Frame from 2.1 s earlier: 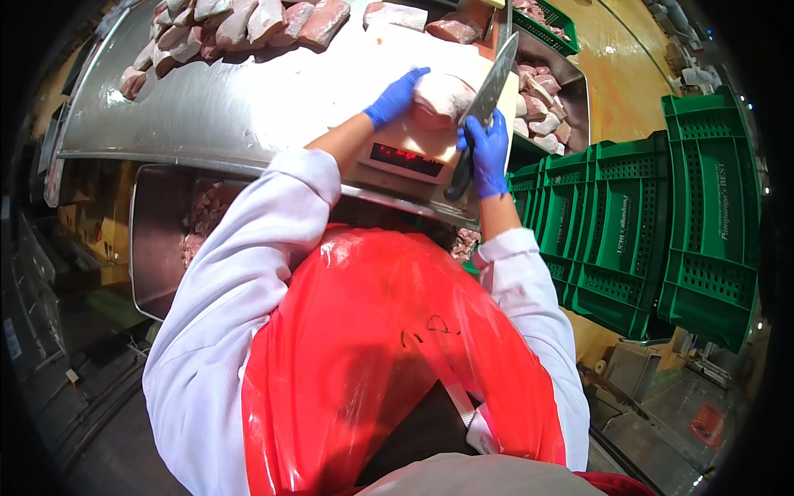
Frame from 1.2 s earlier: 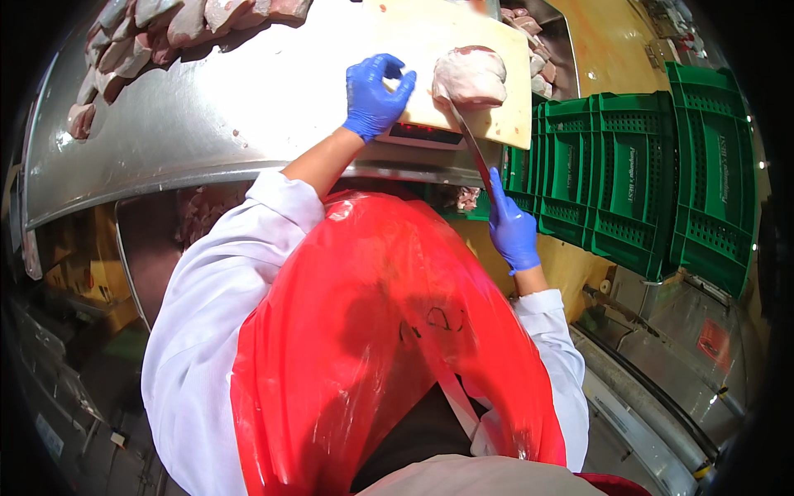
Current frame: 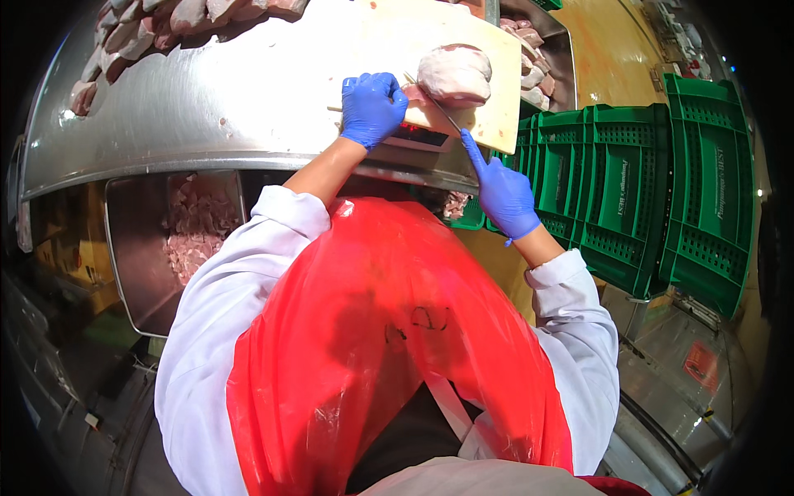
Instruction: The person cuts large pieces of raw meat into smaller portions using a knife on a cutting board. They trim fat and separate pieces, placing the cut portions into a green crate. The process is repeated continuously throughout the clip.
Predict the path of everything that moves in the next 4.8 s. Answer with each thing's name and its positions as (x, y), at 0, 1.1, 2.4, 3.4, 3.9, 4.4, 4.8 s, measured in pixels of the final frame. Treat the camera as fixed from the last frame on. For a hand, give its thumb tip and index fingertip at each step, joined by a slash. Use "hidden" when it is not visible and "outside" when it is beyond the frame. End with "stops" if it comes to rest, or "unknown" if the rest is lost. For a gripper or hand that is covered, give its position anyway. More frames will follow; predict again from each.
large black-handled knife: (457, 128) (544, 215) (473, 125) (531, 154) (532, 150) (483, 122) (466, 89)
small meat scrap: (412, 94) (522, 173) hidden hidden hidden hidden hidden
left hand: (398, 89)/(393, 93) (520, 176)/(524, 158) (488, 73)/(474, 55) (485, 69)/(492, 47) (459, 81)/(491, 51) (461, 68)/(465, 36) (466, 69)/(463, 35)
right hand: (490, 174)/(464, 132) (522, 239)/(555, 223) (480, 127)/(486, 100) (518, 169)/(542, 149) (522, 168)/(543, 148) (476, 146)/(493, 115) (462, 96)/(472, 72)

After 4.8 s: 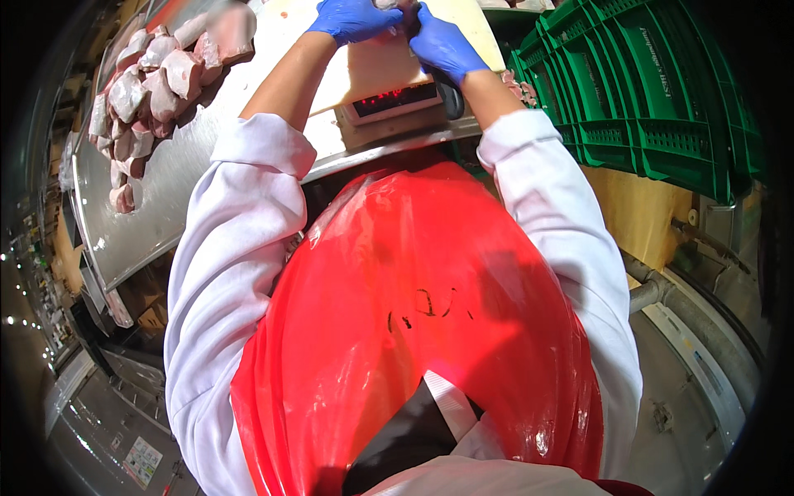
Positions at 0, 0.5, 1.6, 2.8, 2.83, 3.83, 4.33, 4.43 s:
large black-handled knife: (419, 31) (477, 63) (411, 62) (550, 80) (550, 80) (351, 12) (509, 11) (542, 42)
rounded fatty chunk of meat: (392, 12) (368, 20) (344, 28) (356, 11) (356, 11) (356, 11) (378, 7) (346, 0)
left hand: (398, 14)/outside (358, 36)/outside (337, 42)/(359, 16) outside outside (219, 64)/(201, 62) (373, 24)/outside (353, 16)/outside
right hand: (416, 40)/(417, 11) (492, 97)/(490, 52) (422, 74)/(416, 35) (548, 97)/(559, 64) (547, 95)/(558, 63) (372, 18)/outside (502, 35)/outside (534, 67)/(554, 30)

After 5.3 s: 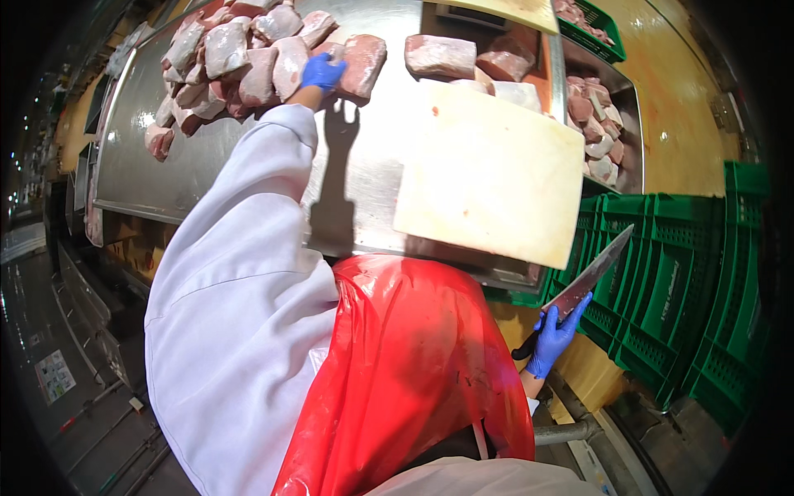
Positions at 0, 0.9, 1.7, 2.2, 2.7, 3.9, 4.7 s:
large black-handled knife: (573, 294) (550, 288) (591, 270) (565, 217) (520, 194) (482, 190) (475, 184)
oblong pork loin piece: (440, 57) (452, 58) (532, 182) (519, 186) (509, 179) stops
left hand: (345, 63)/(326, 57) (435, 76)/(431, 45) (487, 191)/(509, 128) (480, 209)/(465, 178) (468, 191)/(464, 191) (418, 182)/(408, 177) (462, 205)/(464, 196)
right hand: (552, 306)/(587, 291) (518, 311)/(561, 297) (566, 293)/(588, 275) (551, 249)/(575, 223) (515, 221)/(536, 182) (506, 224)/(499, 190) (515, 230)/(494, 196)

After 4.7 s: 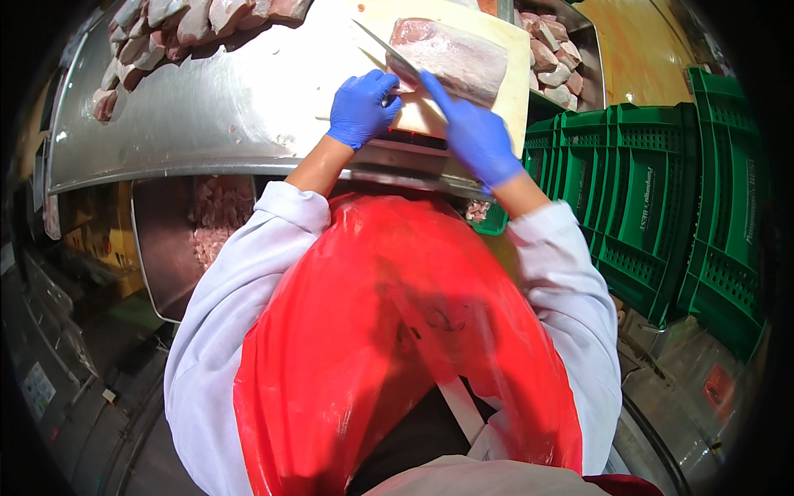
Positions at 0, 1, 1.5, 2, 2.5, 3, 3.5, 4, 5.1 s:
large black-handled knife: (407, 67) (419, 60) (434, 194) (458, 42) (395, 149) (443, 61) (391, 120) (435, 48) (459, 174)
thin pink meat slice: hidden hidden hidden hidden hidden (411, 78) (404, 71) (406, 75) (278, 43)
left hand: (397, 96)/(398, 86) (317, 15)/(324, 14) (406, 74)/(416, 59) (364, 37)/(366, 25) (390, 15)/(388, 12) (412, 50)/(404, 50) (397, 50)/(391, 51) (403, 55)/(392, 52) (255, 42)/(255, 43)
right hand: (458, 117)/(429, 77) (419, 112)/(430, 64) (426, 237)/(456, 187) (442, 42)/(489, 35) (370, 185)/(425, 140) (433, 72)/(476, 46) (392, 162)/(415, 103) (423, 53)/(464, 33) (475, 229)/(473, 178)

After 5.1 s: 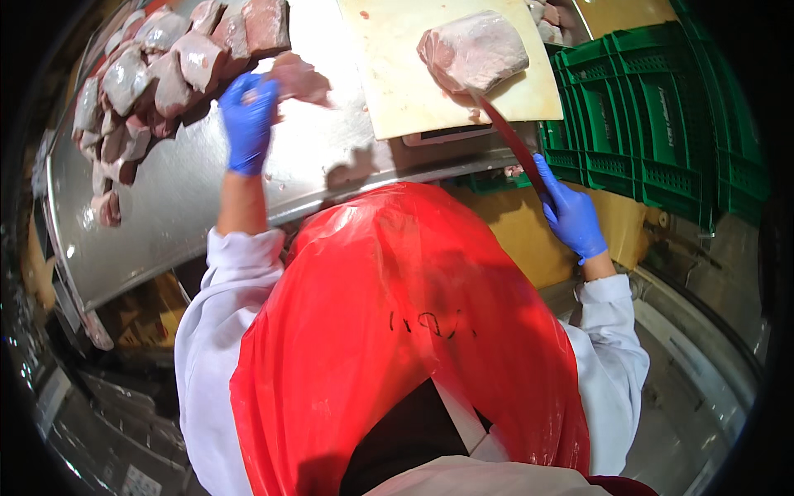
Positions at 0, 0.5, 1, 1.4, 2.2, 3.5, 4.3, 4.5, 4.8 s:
large black-handled knife: (521, 153) (560, 110) (561, 98) (627, 135) (508, 118) (514, 133) (514, 166) (516, 112) (444, 68)
thin pink meat slice: (298, 78) (231, 293) hidden hidden hidden hidden hidden hidden hidden
left hand: (271, 85)/(270, 86) (208, 305)/(203, 315) (460, 130)/(475, 116) (562, 104)/(558, 90) (354, 127)/(347, 121) (365, 90)/(364, 87) (406, 51)/(393, 54) (441, 69)/(428, 68) (431, 70)/(425, 71)
right hand: (547, 196)/(538, 155) (561, 139)/(571, 100) (563, 122)/(575, 86) (615, 155)/(625, 132) (557, 147)/(531, 122) (549, 169)/(527, 129) (531, 210)/(530, 165) (518, 156)/(530, 109) (469, 119)/(463, 68)

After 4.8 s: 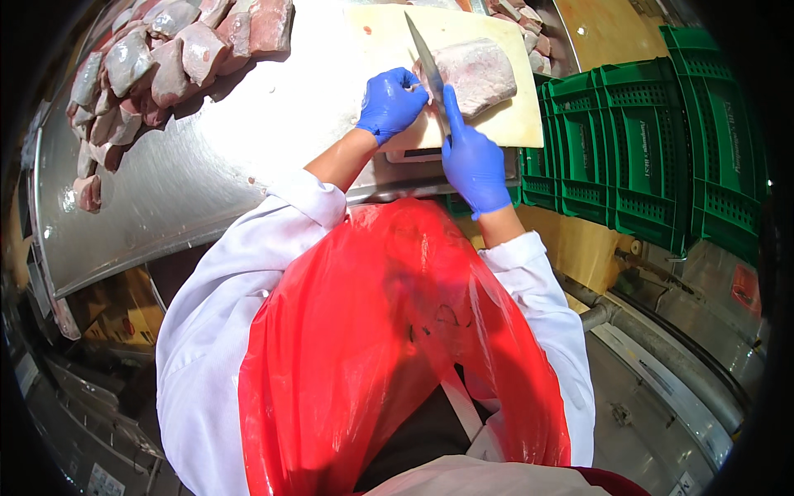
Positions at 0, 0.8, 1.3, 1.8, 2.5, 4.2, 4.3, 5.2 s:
large black-handled knife: (435, 89) (456, 162) (439, 46) (480, 134) (428, 126) (513, 105) (505, 95) (469, 97)
oblong pork loin piece: (469, 78) (469, 78) (469, 78) (469, 78) (469, 78) (436, 71) (434, 70) (492, 85)
small pink meat trimming: (422, 82) (402, 82) (340, 41) (342, 49) (345, 60) hidden hidden hidden
left hand: (423, 90)/(416, 90) (387, 73)/(382, 73) (329, 23)/(337, 28) (427, 69)/(414, 58) (364, 48)/(357, 42) (407, 47)/(405, 43) (409, 49)/(407, 46) (366, 95)/(364, 90)
right hand: (453, 140)/(454, 91) (476, 218)/(472, 165) (433, 73)/(455, 47) (472, 167)/(502, 113) (449, 184)/(446, 133) (515, 107)/(507, 104) (505, 93)/(498, 92) (507, 136)/(488, 103)

